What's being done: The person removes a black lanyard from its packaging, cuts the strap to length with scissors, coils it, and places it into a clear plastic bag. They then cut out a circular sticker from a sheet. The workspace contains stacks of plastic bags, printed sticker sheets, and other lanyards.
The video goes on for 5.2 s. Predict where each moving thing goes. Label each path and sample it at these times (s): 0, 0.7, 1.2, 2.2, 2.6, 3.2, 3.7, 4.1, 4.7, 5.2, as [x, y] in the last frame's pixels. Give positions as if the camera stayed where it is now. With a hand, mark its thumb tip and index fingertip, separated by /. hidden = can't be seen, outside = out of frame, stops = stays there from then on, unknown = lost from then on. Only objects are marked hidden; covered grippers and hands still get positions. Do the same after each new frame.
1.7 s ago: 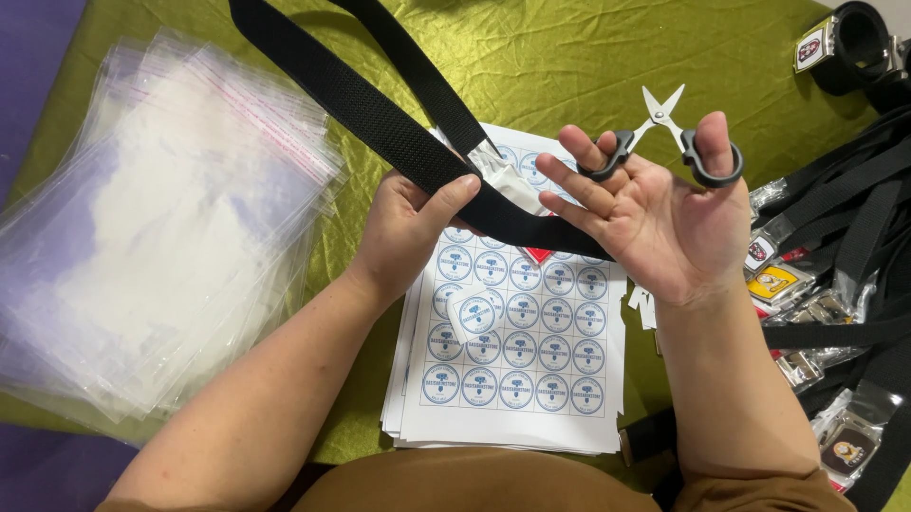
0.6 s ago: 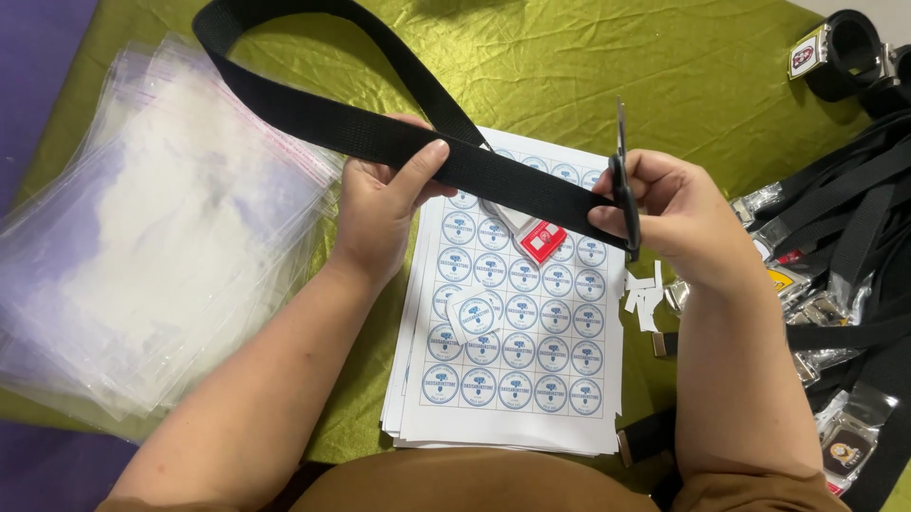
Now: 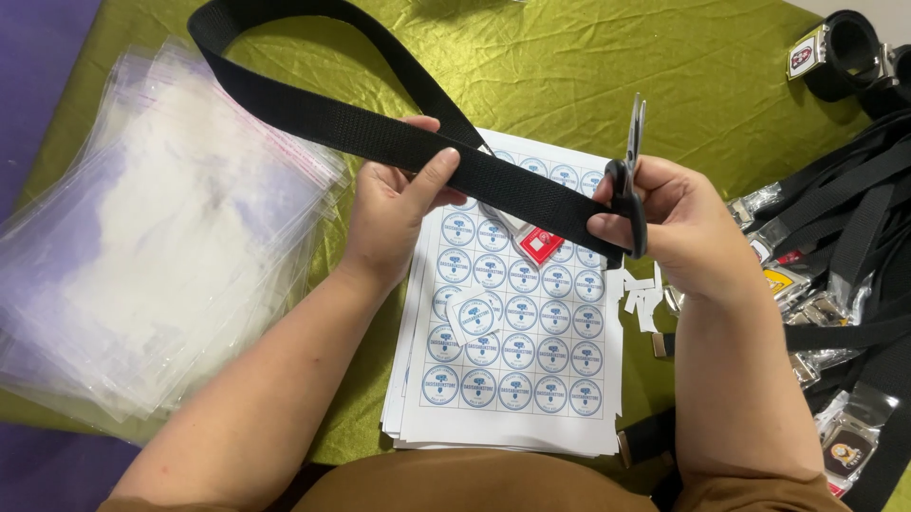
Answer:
black strap with yellow buckle and red tag: [377, 137] [368, 154] [367, 159] [368, 159] [369, 157] [371, 153] [368, 153] [370, 154] [363, 173] [363, 168]
black-handled scissors: [632, 174] [568, 204] [562, 206] [559, 207] [562, 206] [567, 214] [558, 217] [627, 167] [601, 171] [624, 179]
left hand: [451, 156]/[443, 133] [502, 208]/[504, 209] [502, 207]/[504, 218] [496, 209]/[494, 228] [496, 209]/[493, 217] [497, 212]/[496, 227] [501, 219]/[496, 217] [486, 202]/[484, 223] [521, 230]/[523, 218] [494, 200]/[501, 185]
right hand: [590, 227]/[600, 203] [581, 244]/[600, 203] [575, 233]/[600, 210] [577, 226]/[597, 212] [583, 220]/[604, 212] [576, 257]/[607, 211] [569, 242]/[612, 232] [592, 200]/[606, 176] [556, 226]/[559, 202] [583, 228]/[581, 206]

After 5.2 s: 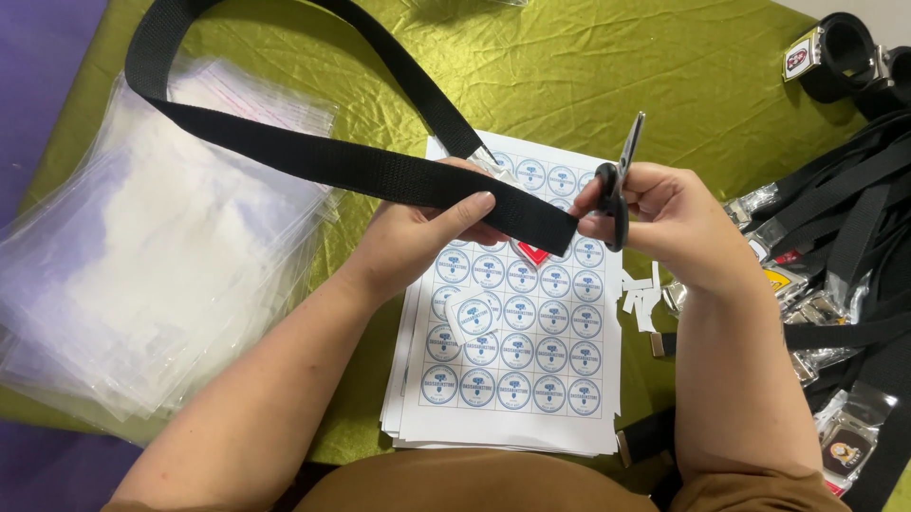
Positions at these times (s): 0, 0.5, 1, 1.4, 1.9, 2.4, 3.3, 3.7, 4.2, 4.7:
black strap with yellow buckle and red tag: [363, 169] [360, 169] [345, 164] [343, 165] [341, 163] [344, 166] [374, 179] [385, 162] [423, 189] [420, 187]
black-handled scissors: [621, 179] [639, 173] [587, 199] [570, 225] [565, 229] [583, 216] [633, 186] stops
left hand: [492, 200]/[499, 186] [476, 183]/[483, 175] [491, 216]/[484, 209] [480, 216]/[473, 206] [476, 213]/[473, 201] [474, 212]/[471, 199] [537, 282]/[524, 258] [439, 145]/[456, 143] [523, 279]/[512, 261] [533, 293]/[520, 219]
right hand: [581, 228]/[579, 207] [597, 223]/[597, 198] [591, 233]/[610, 207] [586, 270]/[600, 213] [583, 261]/[610, 235] [593, 241]/[611, 223] [547, 271]/[545, 261] [658, 209]/[657, 211] [587, 207]/[584, 182] [547, 236]/[531, 231]

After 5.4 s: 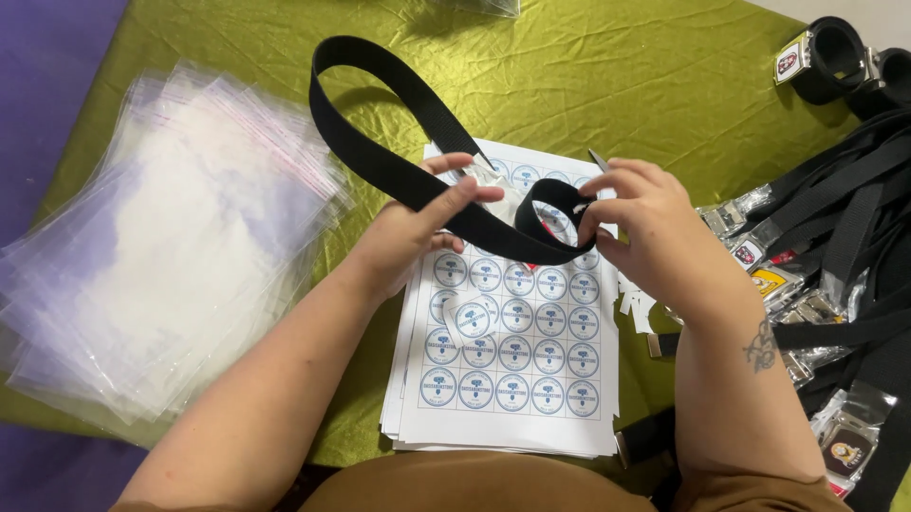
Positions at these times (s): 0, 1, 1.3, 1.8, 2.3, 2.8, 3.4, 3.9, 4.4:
black strap with yellow buckle and red tag: [448, 202] [502, 210] [508, 210] [496, 216] [494, 225] [510, 208] [519, 223] [531, 212] [537, 194]
left hand: [477, 177]/[474, 165] [452, 175]/[422, 127] [480, 211]/[443, 150] [467, 191]/[424, 135] [429, 225]/[479, 184] [441, 204]/[415, 130] [480, 218]/[484, 177] [477, 218]/[479, 183] [480, 220]/[488, 188]
right hand: [595, 239]/[596, 242] [587, 197]/[578, 196] [548, 234]/[550, 228] [559, 243]/[555, 253] [547, 246]/[564, 248] [593, 200]/[570, 183] [520, 241]/[528, 240] [553, 242]/[534, 241] [594, 205]/[576, 223]

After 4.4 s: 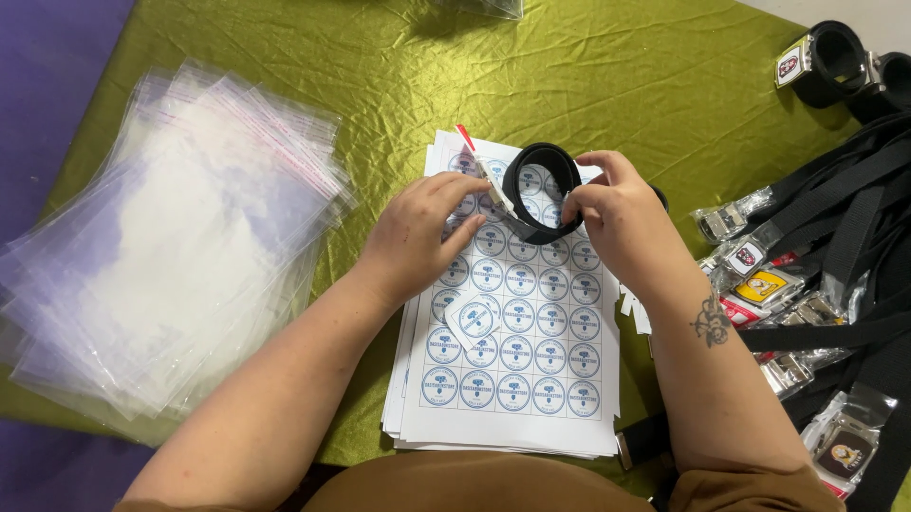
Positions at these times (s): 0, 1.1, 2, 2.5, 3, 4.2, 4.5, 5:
black strap with yellow buckle and red tag: [537, 192] [520, 189] [546, 167] [542, 169] [537, 157] [535, 159] [546, 152] [563, 162]
clear plastic bag: hidden [240, 173] [367, 115] [366, 128] [363, 116] [382, 123] [368, 95] [401, 65]
left hand: [480, 217]/[488, 185] [263, 153]/[189, 119] [502, 164]/[498, 90] [479, 237]/[465, 215] [432, 187]/[447, 177] [449, 205]/[467, 169] [417, 187]/[448, 167] [420, 162]/[440, 130]
right hand: [593, 204]/[575, 222] [516, 219]/[530, 190] [547, 191]/[562, 183] [534, 205]/[557, 178] [548, 189]/[556, 151] [541, 190]/[537, 157] [555, 176]/[557, 141] [570, 186]/[593, 139]

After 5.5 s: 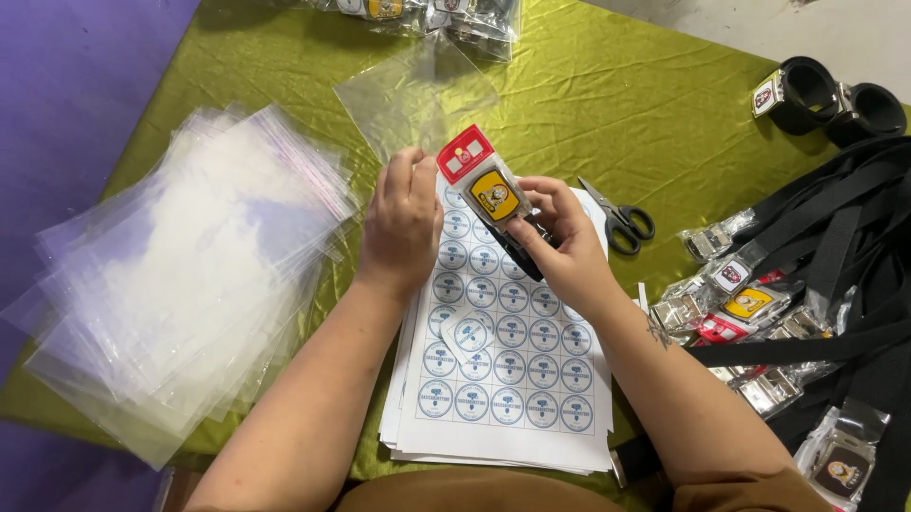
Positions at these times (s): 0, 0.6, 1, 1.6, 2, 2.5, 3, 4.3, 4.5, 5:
black strap with yellow buckle and red tag: [501, 206] [514, 224] [517, 215] [521, 172] [494, 213] [483, 205] [475, 211] [482, 183] [483, 177] [481, 190]
clear plastic bag: [416, 107] [437, 124] [437, 125] [479, 120] [451, 150] [473, 183] [460, 190] [477, 180] [486, 195] [487, 196]
left hand: [427, 196]/[436, 164] [430, 191]/[460, 158] [459, 196]/[494, 155] [527, 262]/[578, 232] [431, 185]/[458, 162] [539, 245]/[496, 206] [473, 198]/[466, 174] [438, 179]/[474, 159] [469, 196]/[506, 180] [408, 162]/[456, 146]
right hand: [510, 224]/[517, 184] [536, 221]/[523, 199] [532, 212]/[532, 188] [547, 192]/[543, 191] [518, 219]/[503, 202] [491, 235]/[505, 196] [482, 255]/[489, 215] [498, 228]/[491, 213] [494, 239]/[504, 200] [486, 249]/[487, 236]

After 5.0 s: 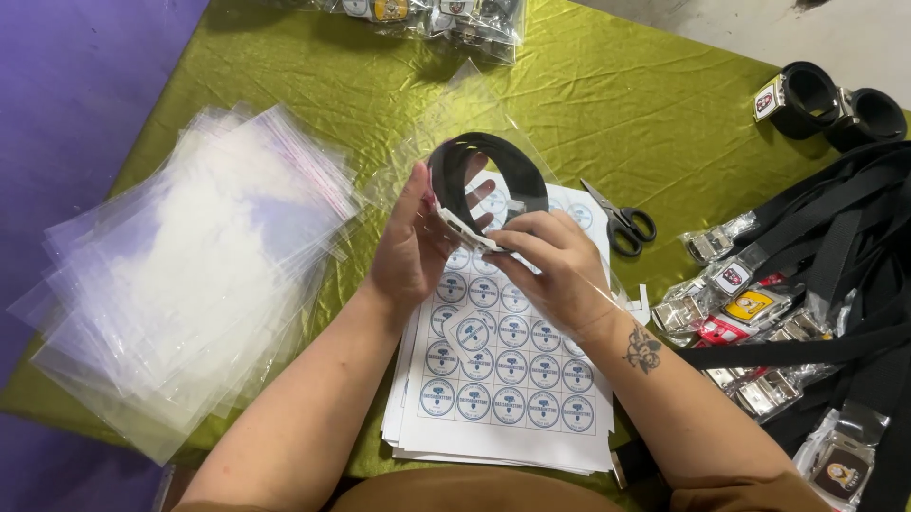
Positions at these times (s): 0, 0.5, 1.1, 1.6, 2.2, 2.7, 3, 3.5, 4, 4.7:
black strap with yellow buckle and red tag: [485, 191] [488, 182] [490, 195] [467, 166] [481, 207] [481, 207] [487, 207] [480, 195] stops
clear plastic bag: [491, 196] [488, 192] [493, 192] [514, 196] [518, 225] [522, 227] [529, 230] [534, 219] [530, 211] [529, 209]
left hand: [413, 162]/[460, 147] [416, 164]/[459, 148] [438, 171]/[463, 144] [453, 183]/[453, 147] [414, 159]/[390, 120] [474, 268]/[463, 166] [479, 275]/[475, 174] [477, 259]/[464, 162] [403, 224]/[390, 127] [319, 272]/[286, 253]
right hand: [490, 250]/[491, 236] [498, 237]/[497, 218] [490, 250]/[497, 232] [501, 235]/[526, 192] [496, 253]/[494, 225] [502, 254]/[499, 221] [493, 254]/[502, 238] [505, 249]/[516, 199] [508, 243]/[505, 213] [511, 242]/[510, 209]

